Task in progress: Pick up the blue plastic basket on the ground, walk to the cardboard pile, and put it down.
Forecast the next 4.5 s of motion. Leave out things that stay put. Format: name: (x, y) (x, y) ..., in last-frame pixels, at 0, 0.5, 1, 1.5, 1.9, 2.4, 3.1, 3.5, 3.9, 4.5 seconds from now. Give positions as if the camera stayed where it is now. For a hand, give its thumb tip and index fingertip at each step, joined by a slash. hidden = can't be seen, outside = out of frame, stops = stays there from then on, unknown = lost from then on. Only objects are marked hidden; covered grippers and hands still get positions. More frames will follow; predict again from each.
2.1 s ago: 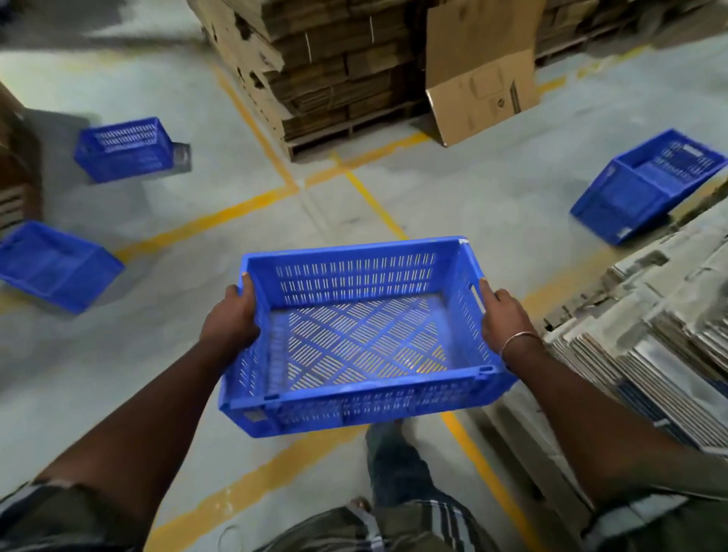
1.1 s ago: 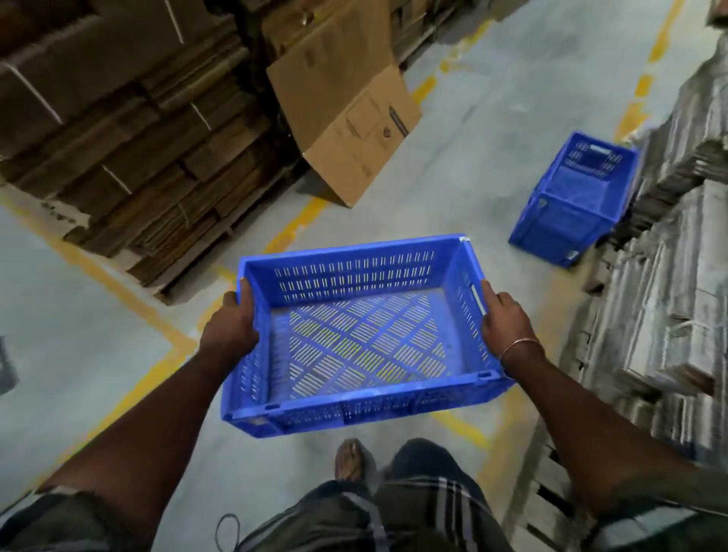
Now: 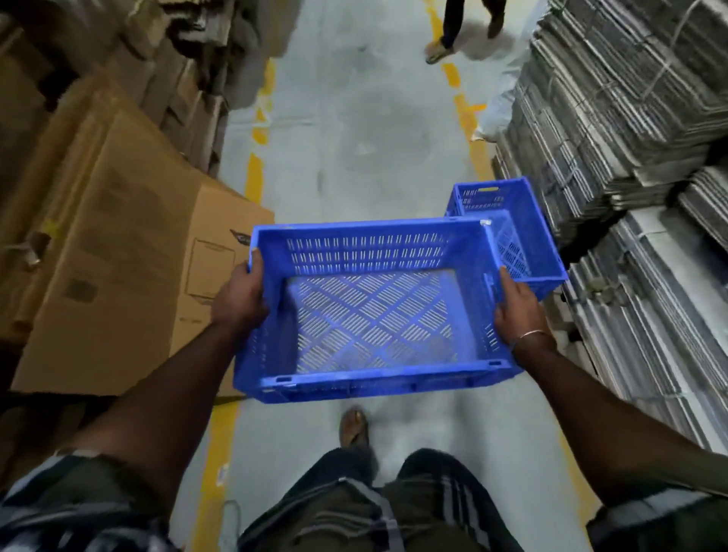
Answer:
blue plastic basket: (377, 312) (419, 213) (460, 178) (485, 170) (514, 184) (522, 190) (519, 199) (522, 196) (528, 195) (522, 201)
left hand: (263, 305)/(254, 252) (341, 178)/(347, 140) (408, 137)/(428, 109) (465, 120)/(490, 105) (498, 136)/(511, 132) (510, 147)/(524, 143) (483, 154)/(490, 156) (487, 154)/(497, 154) (490, 156)/(497, 156) (483, 160)/(491, 161)
right hand: (504, 313)/(508, 273) (521, 247)/(537, 220) (533, 236)/(559, 219) (511, 242)/(545, 237) (523, 250)/(552, 254) (527, 251)/(553, 256) (513, 256)/(520, 262) (516, 254)/(523, 259) (525, 252)/(532, 256) (518, 259)/(523, 264)

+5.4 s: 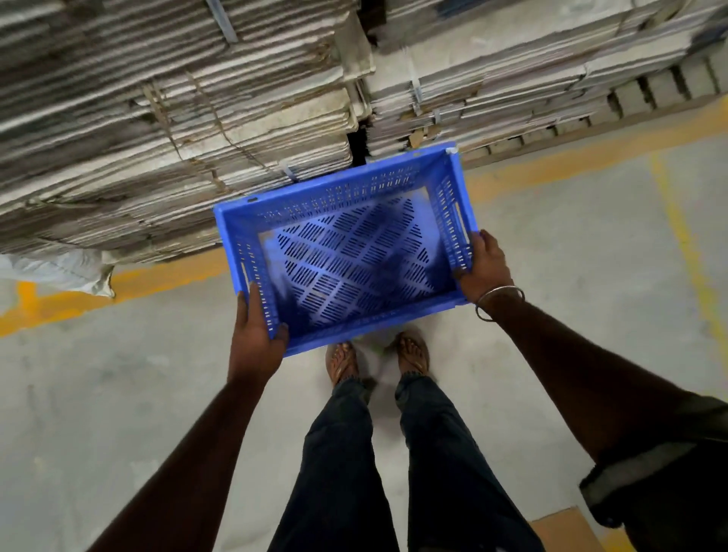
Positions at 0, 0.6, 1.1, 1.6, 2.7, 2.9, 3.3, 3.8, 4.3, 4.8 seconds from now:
left hand: (282, 327)/(254, 284) (364, 320)/(366, 288) outside outside outside outside outside outside outside outside
right hand: (455, 274)/(475, 239) (571, 320)/(586, 285) outside outside outside outside outside outside outside outside

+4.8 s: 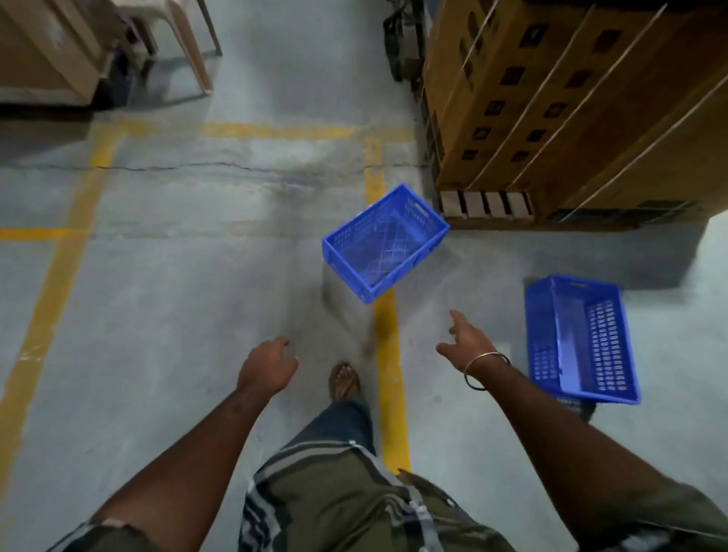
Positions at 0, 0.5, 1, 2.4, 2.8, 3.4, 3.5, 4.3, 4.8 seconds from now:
blue plastic basket: (384, 242) (384, 242) (384, 242) (377, 264) (354, 243) (279, 315) (259, 343) outside outside
left hand: (296, 360)/(284, 343) (348, 272)/(330, 266) (375, 276)/(363, 279) (330, 306)/(316, 313) (315, 312)/(298, 316) (246, 453)/(217, 469) (224, 508)/(193, 529) outside unknown
right hand: (436, 347)/(452, 312) (445, 232)/(449, 208) (436, 233)/(438, 219) (446, 219)/(451, 211) (423, 160)/(413, 147) (328, 199)/(294, 188) (300, 213)/(260, 203) outside outside

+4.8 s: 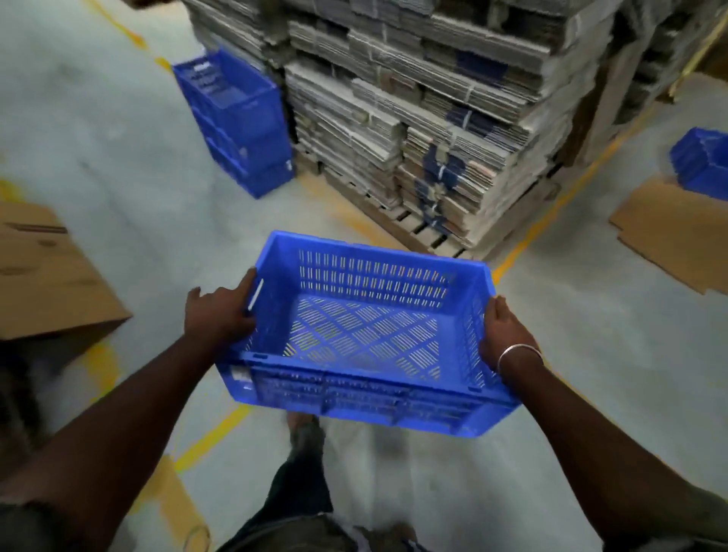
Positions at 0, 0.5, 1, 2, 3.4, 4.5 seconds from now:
blue plastic basket: (370, 333) (254, 197) (198, 115) (167, 29) (202, 30) (200, 28)
left hand: (245, 317)/(249, 268) (149, 196)/(163, 172) (111, 115)/(122, 96) (113, 13)/(129, 7) (167, 18)/(183, 15) (154, 15)/(171, 16)
right hand: (487, 343)/(493, 301) (356, 204)/(360, 173) (288, 130)/(292, 108) (224, 54)/(238, 40) (221, 56)/(235, 51) (204, 68)/(215, 74)

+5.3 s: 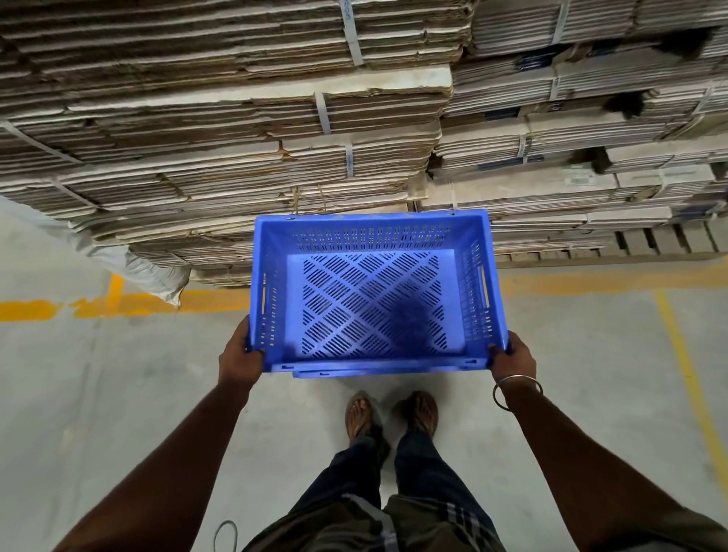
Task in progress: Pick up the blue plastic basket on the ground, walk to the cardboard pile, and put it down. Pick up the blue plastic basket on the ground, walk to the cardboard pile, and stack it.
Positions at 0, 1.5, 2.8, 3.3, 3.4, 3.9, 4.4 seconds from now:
blue plastic basket: (375, 294) (381, 303) (376, 305) (378, 305) (378, 305) (371, 318) (371, 318)
left hand: (258, 358)/(259, 317) (280, 358)/(261, 311) (271, 361)/(258, 310) (276, 366)/(262, 315) (278, 364)/(264, 313) (331, 332)/(320, 287) (437, 345)/(432, 288)
right hand: (494, 351)/(493, 339) (481, 352)/(510, 318) (491, 364)/(507, 320) (494, 360)/(510, 319) (490, 361)/(509, 320) (506, 348)/(524, 301) (634, 416)/(674, 374)

